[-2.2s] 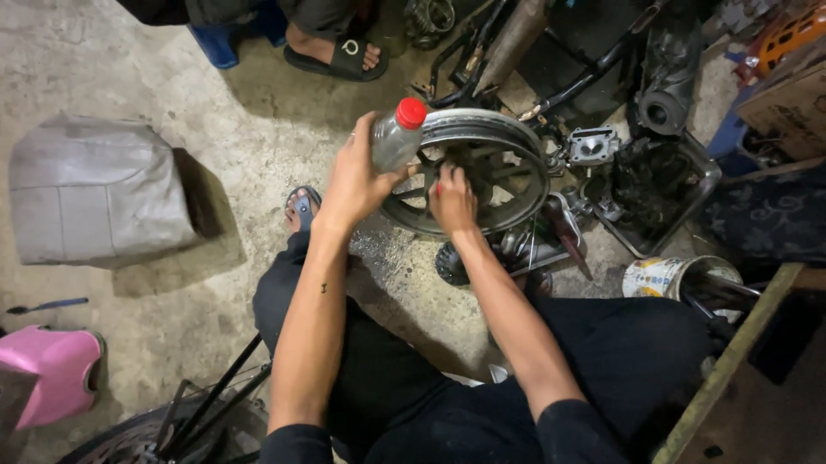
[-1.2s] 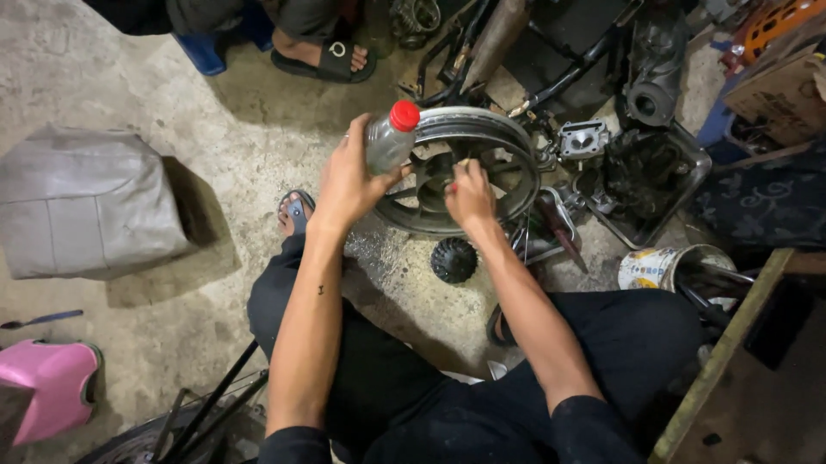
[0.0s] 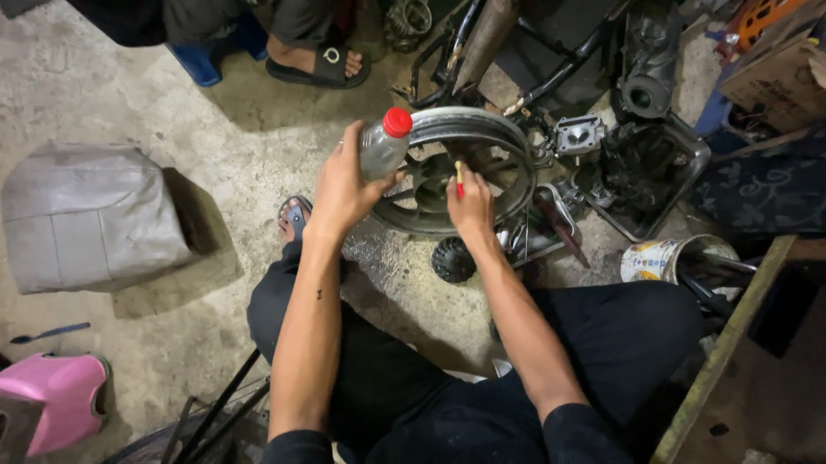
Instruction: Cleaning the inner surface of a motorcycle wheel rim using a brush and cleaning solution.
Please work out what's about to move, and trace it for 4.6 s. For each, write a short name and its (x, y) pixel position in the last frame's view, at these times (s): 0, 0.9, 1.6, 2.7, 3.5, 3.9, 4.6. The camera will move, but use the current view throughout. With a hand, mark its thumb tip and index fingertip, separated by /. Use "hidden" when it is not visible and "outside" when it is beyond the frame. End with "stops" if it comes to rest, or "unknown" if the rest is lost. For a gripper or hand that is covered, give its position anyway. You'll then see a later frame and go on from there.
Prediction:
small brush with red-tipped handle: (460, 177) (479, 176) (469, 181) (481, 175) (485, 182) (479, 181) (450, 187)
right hand: (452, 180)/(459, 165) (465, 175)/(474, 168) (452, 179)/(462, 176) (467, 173)/(475, 169) (482, 175)/(485, 172) (473, 179)/(478, 173) (440, 189)/(443, 177)

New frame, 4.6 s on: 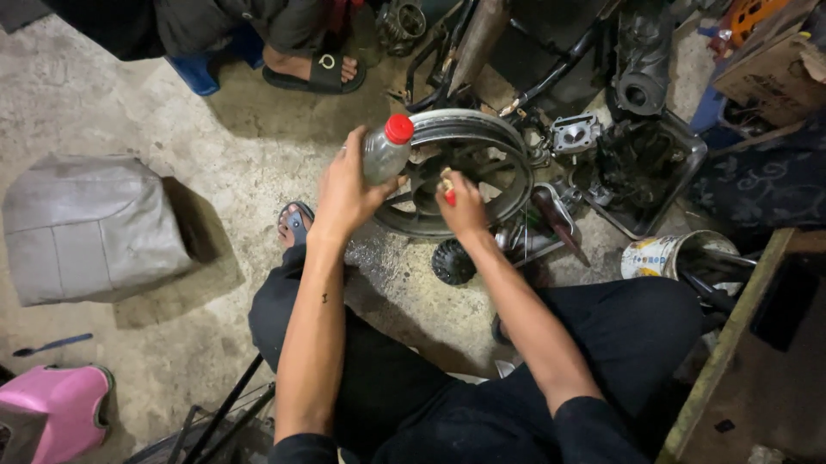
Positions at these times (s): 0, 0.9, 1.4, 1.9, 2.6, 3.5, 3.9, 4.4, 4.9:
small brush with red-tipped handle: (448, 187) (439, 191) (427, 189) (485, 155) (481, 154) (482, 163) (482, 165) (489, 156) (479, 162)
right hand: (437, 189)/(440, 177) (423, 188)/(428, 185) (415, 183)/(420, 173) (479, 149)/(471, 147) (471, 153)/(466, 152) (476, 163)/(469, 157) (472, 165)/(466, 160) (481, 154)/(474, 154) (468, 162)/(463, 162)

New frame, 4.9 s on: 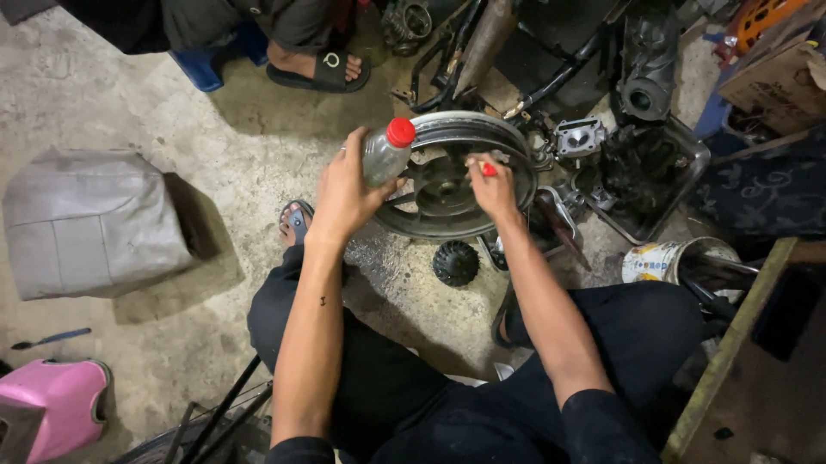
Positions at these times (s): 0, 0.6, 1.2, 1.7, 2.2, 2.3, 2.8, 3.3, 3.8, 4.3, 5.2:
small brush with red-tipped handle: (481, 165) (482, 165) (486, 172) (481, 173) (481, 168) (479, 173) (488, 165) (488, 167) (479, 175) (474, 175) (456, 192)
right hand: (471, 164)/(465, 165) (472, 164)/(468, 160) (474, 169)/(471, 164) (474, 178)/(472, 164) (472, 172)/(472, 156) (471, 177)/(469, 164) (481, 171)/(477, 162) (480, 172)/(479, 160) (470, 178)/(469, 164) (467, 181)/(466, 168) (447, 189)/(450, 181)

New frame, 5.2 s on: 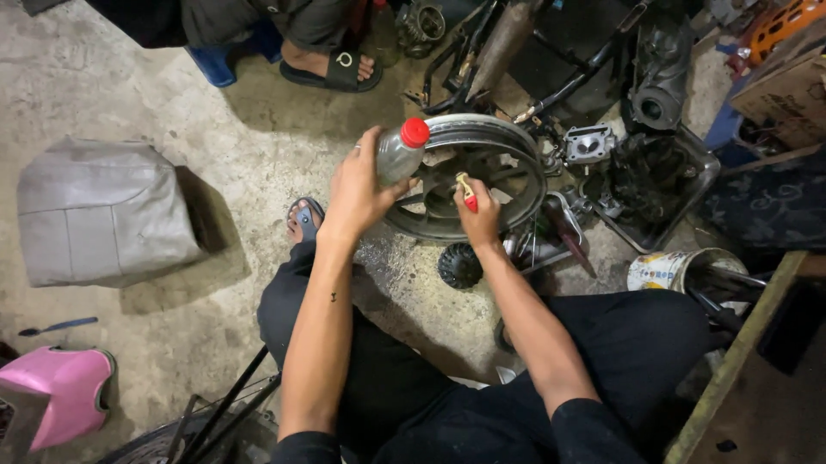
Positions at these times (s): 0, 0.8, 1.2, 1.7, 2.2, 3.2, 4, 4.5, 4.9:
small brush with red-tipped handle: (467, 191) (454, 189) (441, 194) (429, 195) (428, 196) (465, 188) (450, 202) (457, 213) (443, 217)
right hand: (458, 188)/(462, 180) (445, 179)/(454, 177) (427, 194)/(437, 182) (422, 191)/(441, 181) (416, 196)/(428, 185) (452, 192)/(448, 179) (442, 210)/(440, 192) (449, 215)/(451, 200) (436, 222)/(441, 207)

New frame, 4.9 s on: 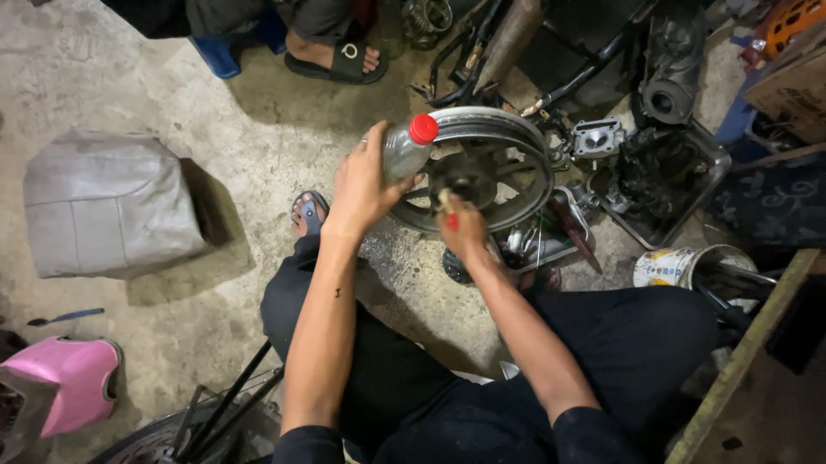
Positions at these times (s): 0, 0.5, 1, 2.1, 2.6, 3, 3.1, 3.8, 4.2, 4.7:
small brush with red-tipped handle: (448, 210) (438, 209) (455, 204) (422, 195) (407, 205) (396, 212) (401, 210) (434, 211) (439, 205) (431, 204)
right hand: (440, 216)/(446, 200) (429, 211)/(435, 201) (442, 210)/(451, 200) (416, 198)/(421, 186) (405, 199)/(414, 187) (415, 188)/(410, 179) (407, 202)/(411, 191) (425, 212)/(427, 198) stops

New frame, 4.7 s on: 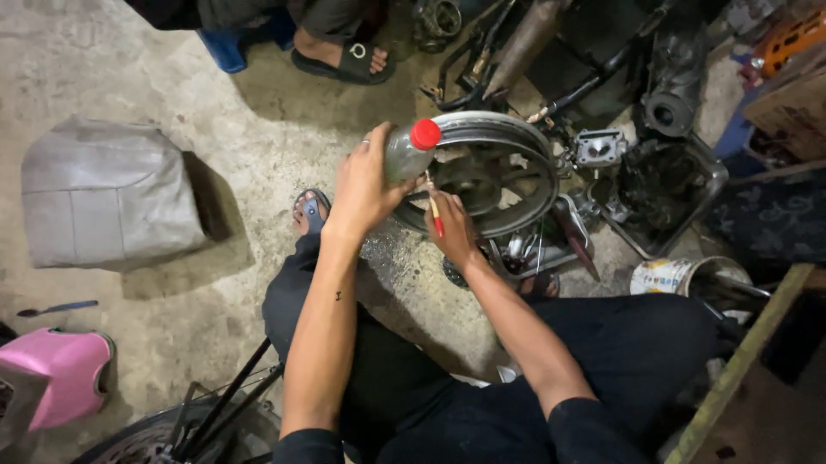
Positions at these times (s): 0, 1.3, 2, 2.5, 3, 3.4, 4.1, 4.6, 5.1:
clear plastic bottle with red cap: (408, 155) (407, 156) (408, 158) (406, 158) (403, 160) (409, 161) (414, 168) (418, 168) (424, 177)
small brush with red-tipped handle: (434, 206) (461, 177) (443, 206) (439, 225) (464, 247) (482, 248) (491, 249) (443, 249) (477, 252)
left hand: (415, 186)/(392, 127) (414, 188)/(389, 131) (414, 184)/(390, 127) (413, 187)/(388, 129) (412, 189)/(388, 132) (419, 189)/(394, 133) (417, 196)/(400, 140) (421, 198)/(402, 144) (424, 209)/(413, 165)
right hand: (429, 209)/(430, 194) (453, 177)/(452, 172) (433, 208)/(434, 195) (428, 227)/(431, 215) (458, 250)/(460, 244) (473, 252)/(483, 242) (480, 248)/(485, 241) (436, 253)/(440, 250) (473, 248)/(475, 246)

